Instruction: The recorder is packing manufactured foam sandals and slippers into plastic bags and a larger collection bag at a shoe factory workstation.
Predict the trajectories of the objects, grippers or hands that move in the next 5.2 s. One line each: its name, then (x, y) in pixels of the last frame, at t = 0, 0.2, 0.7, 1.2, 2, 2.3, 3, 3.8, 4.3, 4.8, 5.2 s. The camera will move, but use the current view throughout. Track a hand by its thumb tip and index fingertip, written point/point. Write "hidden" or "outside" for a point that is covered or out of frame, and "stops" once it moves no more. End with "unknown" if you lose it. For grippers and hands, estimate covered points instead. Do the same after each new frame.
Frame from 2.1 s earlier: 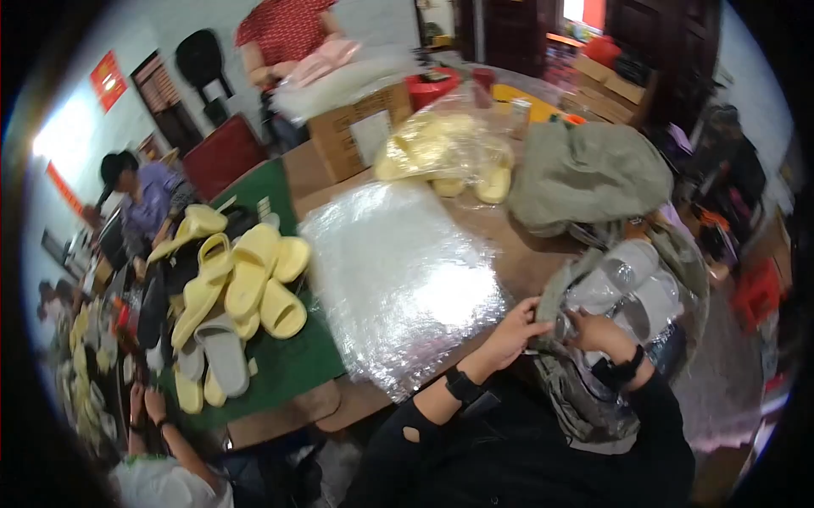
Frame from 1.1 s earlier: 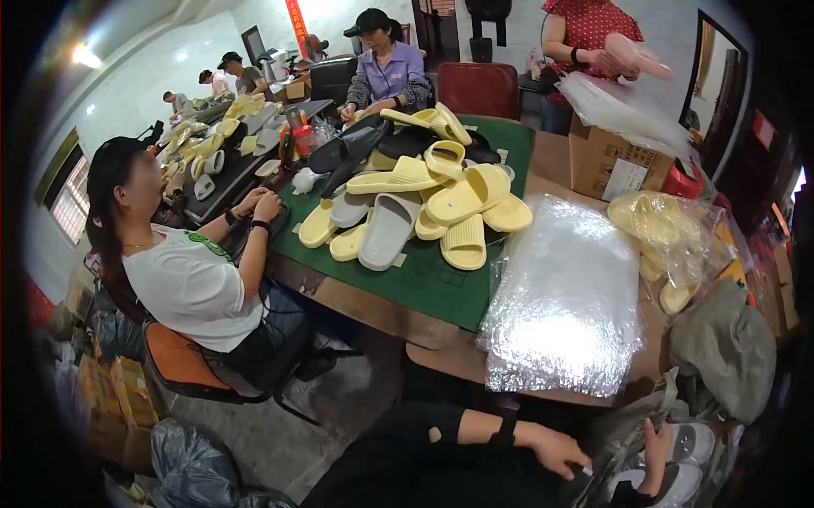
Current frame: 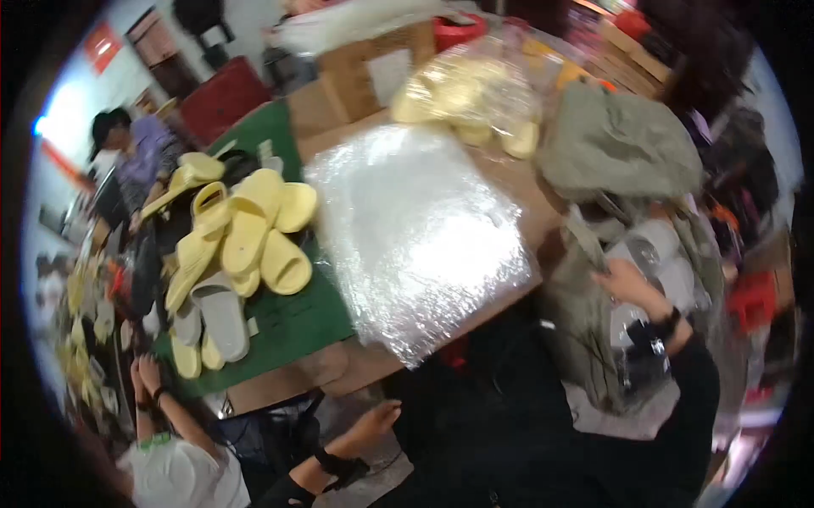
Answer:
open green woven sack: (630, 311) (633, 297) (631, 300) (626, 294) (625, 310) (642, 293) (669, 288) (669, 280) (656, 282) (648, 283) (654, 289)
bundle of bagged yellow slippers: (452, 91) (452, 91) (452, 91) (452, 91) (452, 91) (452, 91) (458, 80) (711, 237) (615, 298) (710, 316) (710, 316)
bagged pair of yellow slippers: (502, 133) (502, 133) (502, 133) (502, 133) (502, 133) (502, 133) (502, 133) (502, 133) (502, 133) (502, 133) (506, 112)
left hand: (399, 414)/(401, 403) (370, 406)/(375, 405) (302, 384)/(311, 392) (328, 353)/(329, 369) (562, 307)/(554, 300) (594, 319)/(571, 305) (569, 321)/(560, 309) (587, 249)/(586, 244) (582, 248)/(574, 244) (573, 252)/(565, 253) (571, 253)/(565, 254)
right hand: (589, 275)/(598, 274) (590, 293)/(594, 286) (594, 299)/(599, 300) (569, 305)/(576, 310) (624, 229)/(624, 183) (604, 195)/(602, 165) (498, 80)/(488, 77) (712, 262)/(722, 249) (657, 317)/(656, 314) (628, 170)/(606, 150) (516, 124)/(508, 119)

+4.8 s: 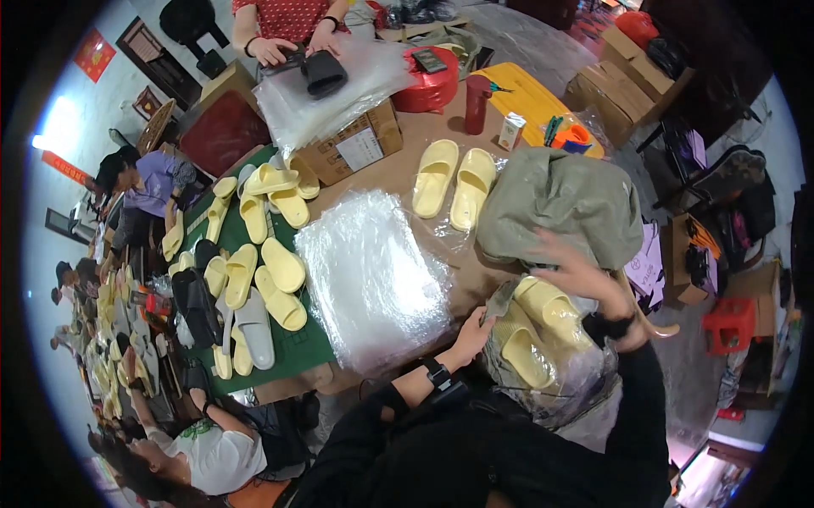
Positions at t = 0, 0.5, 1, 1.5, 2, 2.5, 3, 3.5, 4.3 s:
bagged pair of yellow slippers: (454, 184) (462, 185) (539, 378) (605, 332) (590, 348) (572, 348) (567, 379) stops
left hand: (492, 318)/(491, 313) (489, 319)/(490, 315) (495, 326)/(503, 323) (488, 316)/(491, 311) (487, 316)/(489, 310) (506, 362)/(510, 350) (487, 397)/(495, 388) (496, 391)/(496, 377) (488, 387)/(474, 376)
right hand: (536, 279)/(524, 256) (460, 213)/(459, 200) (658, 373)/(688, 355) (612, 335)/(642, 335) (580, 362)/(602, 343) (543, 352)/(542, 338) (589, 297)/(592, 284) (586, 282)/(586, 274) (605, 287)/(609, 282)

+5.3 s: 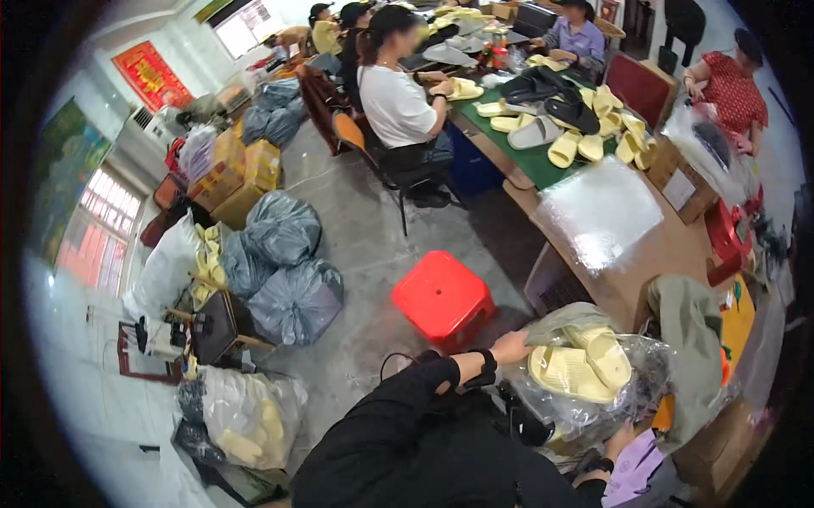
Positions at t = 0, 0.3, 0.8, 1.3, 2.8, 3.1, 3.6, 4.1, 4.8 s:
open green woven sack: (591, 381) (576, 379) (596, 385) (595, 386) (584, 387) (588, 391) (575, 390) stops
red plastic stool: (441, 296) (441, 296) (441, 296) (441, 296) (441, 296) (441, 296) (441, 296) (441, 296) (482, 250)
left hand: (536, 346)/(529, 335) (504, 330)/(500, 325) (545, 285)/(553, 292) (579, 228)/(589, 243) (606, 246)/(599, 252) (591, 258)/(583, 255) (537, 263)/(551, 250) (428, 258)/(435, 260) (398, 221)/(405, 224)
right hand: (624, 423)/(627, 422) (637, 412)/(636, 413) (709, 437)/(705, 429) (721, 460)/(719, 442) (503, 476)/(503, 477) (503, 479)/(501, 481) (495, 372)/(512, 367) (438, 314)/(447, 306) (431, 263)/(441, 270)

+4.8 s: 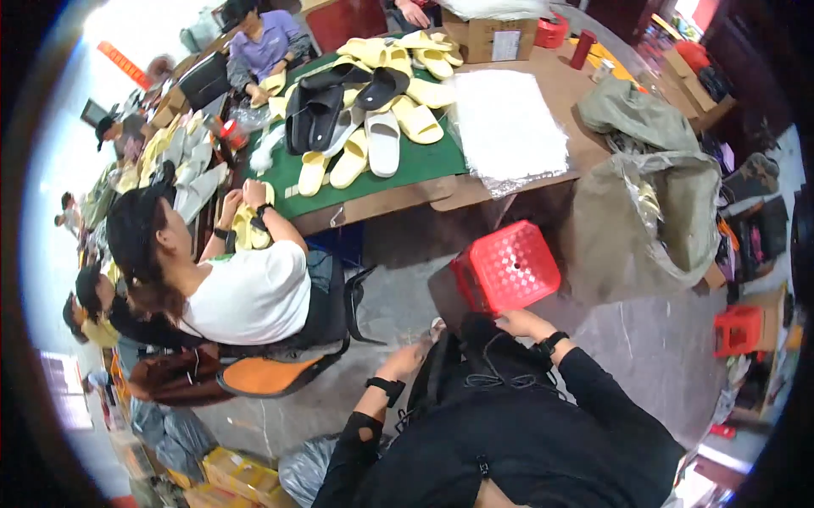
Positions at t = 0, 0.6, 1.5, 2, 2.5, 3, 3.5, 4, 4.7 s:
red plastic stool: (513, 267) (510, 271) (470, 258) (439, 239) hidden hidden hidden hidden hidden
pair of yellow slippers: (252, 218) (252, 218) (252, 218) (252, 218) (252, 218) (252, 218) (252, 218) (347, 123) (333, 132)
left hand: (432, 352)/(431, 345) (425, 370)/(421, 380) (426, 410)/(431, 396) (413, 402)/(406, 395) (443, 250)/(447, 254) (487, 174)/(469, 167) (453, 122)/(437, 107) (384, 89)/(369, 79) (349, 93)/(350, 83)
right hand: (503, 326)/(506, 317) (522, 321)/(534, 317) (494, 295)/(487, 303) (437, 241)/(428, 243) (496, 175)/(496, 171) (540, 145)/(550, 145) (546, 145)/(561, 133) (504, 163)/(504, 154) (501, 176)/(497, 165)

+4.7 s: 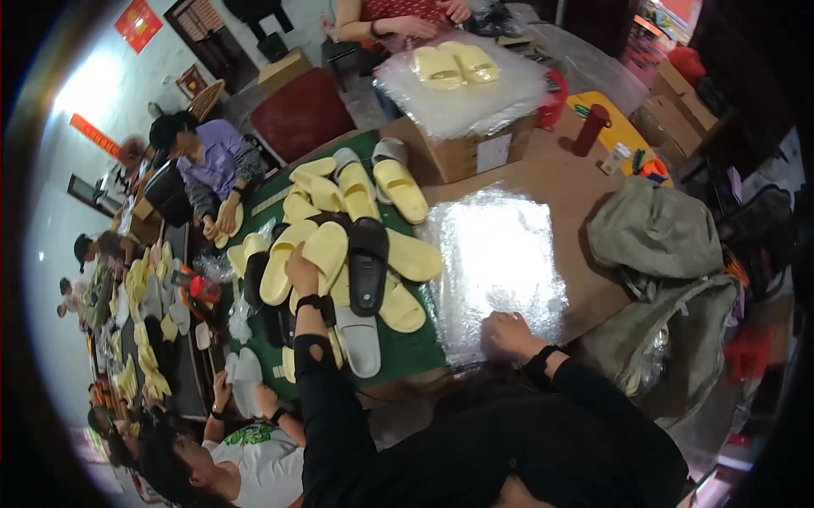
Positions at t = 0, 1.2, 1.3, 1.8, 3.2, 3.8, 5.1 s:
pair of yellow slippers: (305, 260) (491, 276) (494, 276) (501, 275) (549, 312) (522, 344) (533, 304)
single clear plastic bag: hidden hidden hidden hidden (495, 268) (498, 266) (510, 278)
left hand: (304, 259)/(303, 242) (479, 345)/(479, 332) (482, 346)/(483, 334) (480, 350)/(496, 335) (493, 325)/(500, 306) (486, 316)/(487, 290) (504, 313)/(514, 295)
right hand: (493, 337)/(489, 320) (534, 292)/(538, 269) (534, 285)/(540, 263) (498, 296)/(495, 281) (579, 326)/(568, 310) (555, 355)/(539, 346) (539, 333)/(542, 324)

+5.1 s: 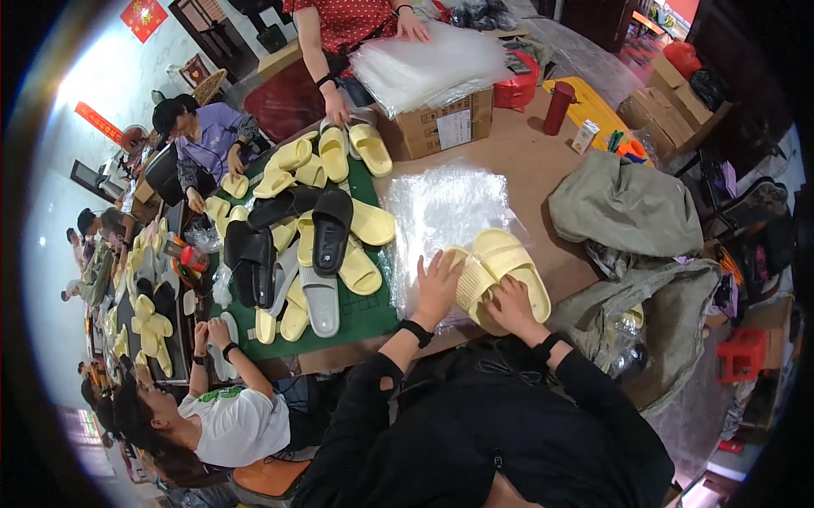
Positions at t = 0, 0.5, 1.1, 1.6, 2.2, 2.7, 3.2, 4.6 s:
pair of yellow slippers: (496, 279) (490, 259) (486, 255) (480, 254) (468, 262) (479, 267) (457, 239) (457, 227)
single clear plastic bag: (458, 244) (474, 242) (472, 245) (470, 247) (462, 248) (476, 250) (456, 247) (456, 243)
left hand: (452, 279)/(461, 261) (476, 312)/(494, 299) (285, 440)/(288, 435) (293, 453)/(296, 447) (399, 307)/(396, 303) (452, 286)/(445, 261) (442, 295)/(439, 278) (453, 302)/(452, 303)
right hand: (489, 301)/(493, 292) (481, 283)/(487, 270) (480, 276)/(489, 262) (475, 272)/(484, 258) (459, 284)/(465, 270) (471, 281)/(477, 265) (464, 267)/(463, 246) (467, 301)/(463, 284)

